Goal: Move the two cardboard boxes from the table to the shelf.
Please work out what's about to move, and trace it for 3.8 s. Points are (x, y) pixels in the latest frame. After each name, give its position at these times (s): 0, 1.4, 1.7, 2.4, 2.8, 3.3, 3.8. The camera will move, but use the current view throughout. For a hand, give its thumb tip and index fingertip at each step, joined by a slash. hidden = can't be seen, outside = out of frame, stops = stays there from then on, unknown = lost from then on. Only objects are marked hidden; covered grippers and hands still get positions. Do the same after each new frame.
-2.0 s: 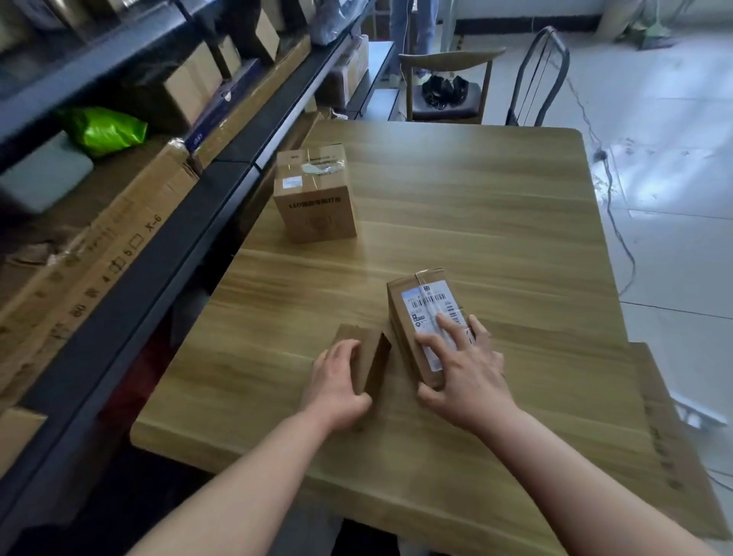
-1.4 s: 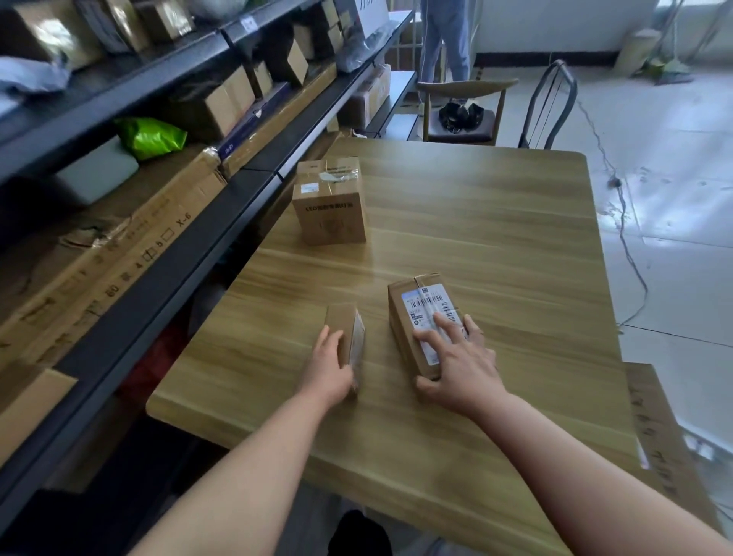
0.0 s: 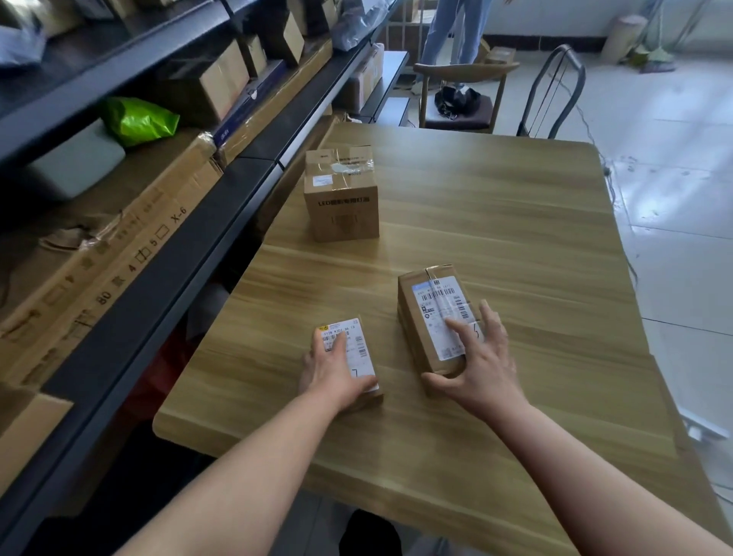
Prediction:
small flat cardboard box with white label: (348, 359) (328, 401) (251, 500) hidden hidden hidden hidden
narrow taped cardboard box with barcode label: (438, 319) (400, 339) (335, 420) hidden hidden hidden hidden
left hand: (375, 374)/(342, 330) (353, 444)/(298, 395) (298, 554)/(206, 507) unknown
right hand: (424, 379)/(447, 319) (413, 401)/(413, 330) (363, 482)/(339, 395) unknown

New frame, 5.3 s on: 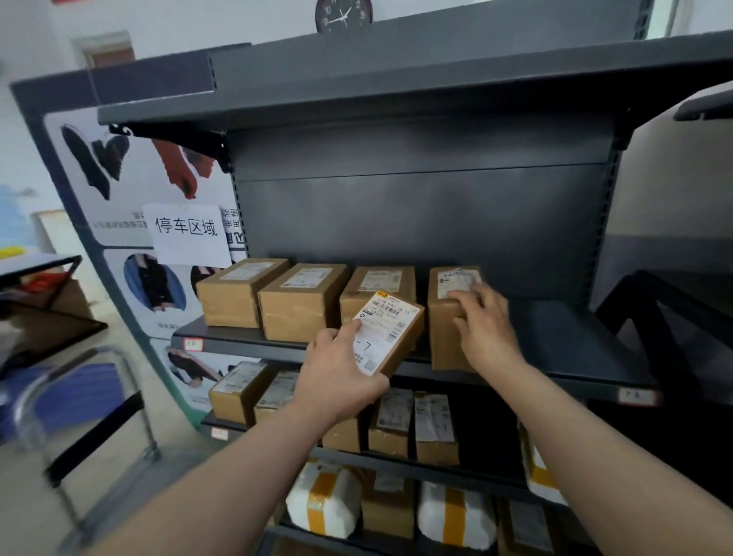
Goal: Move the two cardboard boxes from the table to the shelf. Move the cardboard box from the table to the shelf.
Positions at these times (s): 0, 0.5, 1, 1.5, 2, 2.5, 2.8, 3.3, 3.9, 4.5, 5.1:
small flat cardboard box with white label: (385, 335) (400, 359) (459, 466) (495, 454) (486, 434) (488, 438) (488, 438) (488, 438) hidden hidden hidden
white foam box with yellow tape band: (543, 468) (543, 468) (553, 449) (565, 444) (564, 445) (561, 448) (561, 448) (561, 448) hidden hidden hidden
left hand: (386, 375)/(359, 310) (392, 405)/(372, 334) (438, 521)/(430, 430) (506, 479)/(473, 433) (479, 464)/(483, 448) (479, 477)/(486, 459) outside outside unknown
right hand: (457, 316)/(453, 292) (474, 330)/(476, 291) (525, 473)/(516, 435) (556, 477)/(540, 434) (552, 469)/(534, 432) (553, 516)/(538, 478) outside outside unknown

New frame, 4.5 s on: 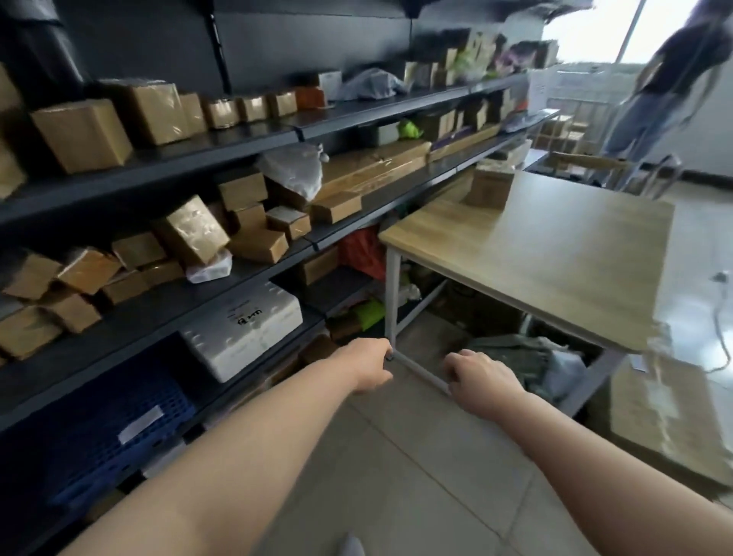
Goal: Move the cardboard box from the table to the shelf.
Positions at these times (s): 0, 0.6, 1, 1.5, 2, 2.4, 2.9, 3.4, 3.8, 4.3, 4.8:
large cube cardboard box with printed text: (491, 183) (491, 183) (491, 183) (491, 183) (491, 183) (493, 180) (492, 187) (499, 201) (509, 223) (506, 231) (511, 228)
left hand: (392, 371)/(391, 348) (423, 273)/(426, 261) (456, 236)/(458, 226) (490, 194)/(488, 186) (486, 171)/(485, 166) (483, 162)/(483, 155) (478, 177)/(484, 165) (483, 193)/(492, 181) (504, 213)/(502, 200) (507, 212)/(486, 186) (516, 201)/(494, 195)
right hand: (455, 377)/(441, 366) (481, 285)/(476, 274) (505, 242)/(502, 234) (535, 207)/(531, 201) (521, 181)/(522, 176) (502, 170)/(510, 161) (499, 172)/(506, 170) (508, 188)/(515, 187) (522, 209)/(527, 207) (530, 212)/(551, 198) (534, 198)/(544, 200)

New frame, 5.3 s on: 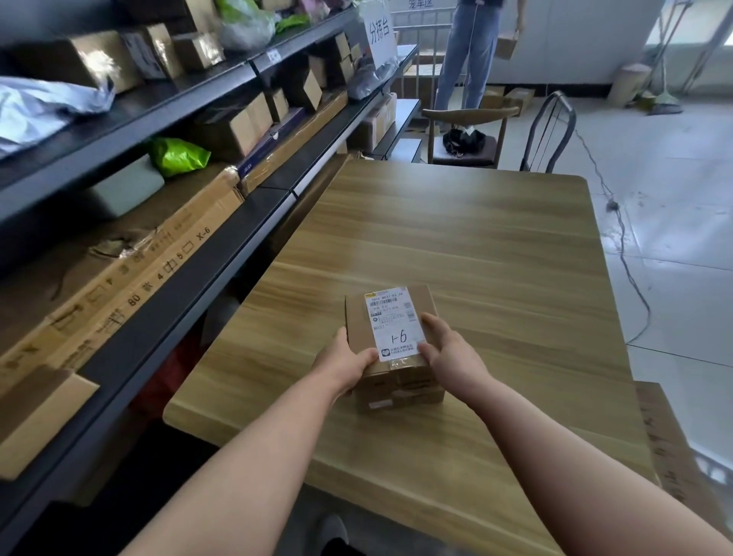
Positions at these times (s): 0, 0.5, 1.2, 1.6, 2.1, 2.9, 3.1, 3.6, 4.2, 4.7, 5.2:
large cube cardboard box with printed text: (394, 344) (398, 348) outside outside hidden hidden hidden hidden hidden hidden hidden
left hand: (376, 349)/(358, 336) (373, 349)/(346, 327) outside unknown
right hand: (419, 342)/(423, 312) (422, 347)/(425, 316) outside outside unknown

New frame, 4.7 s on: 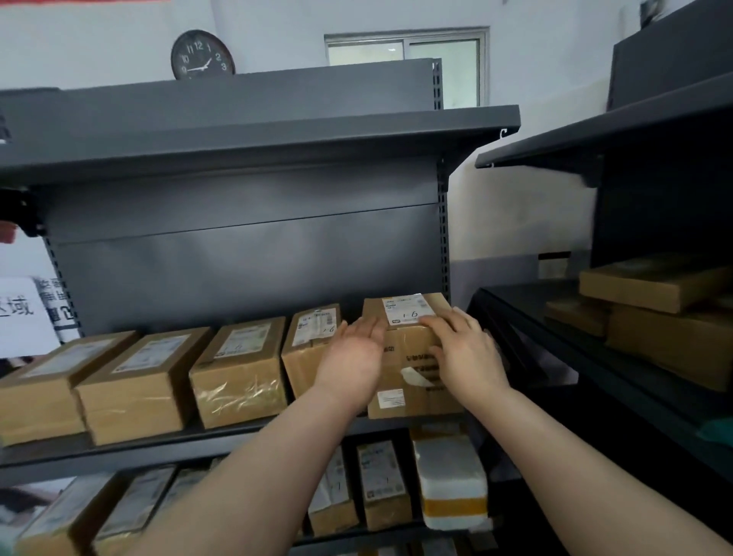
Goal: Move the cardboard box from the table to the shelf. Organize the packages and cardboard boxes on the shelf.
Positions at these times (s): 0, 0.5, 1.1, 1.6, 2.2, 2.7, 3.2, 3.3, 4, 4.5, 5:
narrow taped cardboard box with barcode label: (312, 347) (312, 347) (323, 357) stops
large cube cardboard box with printed text: (412, 353) (410, 350) (402, 346) (397, 342) (405, 340) stops
white foam box with yellow tape band: (450, 478) (450, 478) (450, 478) (450, 478) (450, 478) (448, 467) (443, 462) (444, 458) (456, 463) stops
left hand: (369, 357)/(385, 308) (373, 353)/(386, 310) (325, 360)/(342, 316) (322, 367)/(340, 312) (352, 497)/(383, 447) (365, 539)/(391, 483) (355, 551)/(377, 486) (342, 553)/(363, 487) outside/(213, 492) outside/(171, 513) outside/(135, 496)
right hand: (435, 344)/(423, 314) (435, 340)/(424, 310) (410, 352)/(407, 306) (408, 349)/(408, 299) (449, 495)/(424, 464) (455, 534)/(437, 469) (452, 524)/(433, 461) (436, 532)/(416, 467) (276, 550)/(264, 497) (270, 551)/(268, 489) outside/(214, 519)

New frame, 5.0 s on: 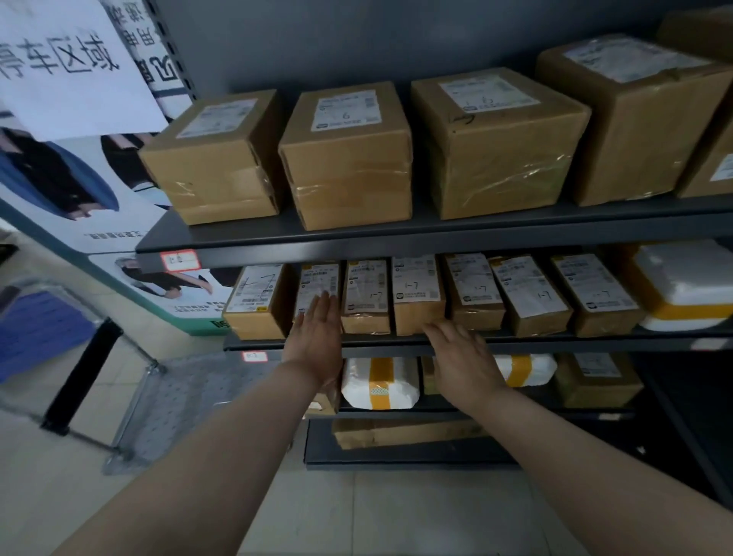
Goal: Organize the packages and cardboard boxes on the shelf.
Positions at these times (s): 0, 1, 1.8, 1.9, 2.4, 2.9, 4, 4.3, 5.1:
left hand: (329, 342)/(331, 287) (502, 347)/(528, 299) (531, 345)/(553, 293) (509, 356)/(533, 303) (382, 437)/(389, 387) (359, 436)/(365, 400) (351, 420)/(360, 376) (438, 418)/(452, 378) (519, 420)/(522, 377)
right hand: (440, 353)/(422, 314) (609, 360)/(621, 302) (599, 346)/(589, 295) (593, 353)/(581, 303) (500, 431)/(479, 388) (446, 435)/(436, 396) (417, 424)/(409, 381) (513, 440)/(514, 399) (594, 418)/(586, 370)

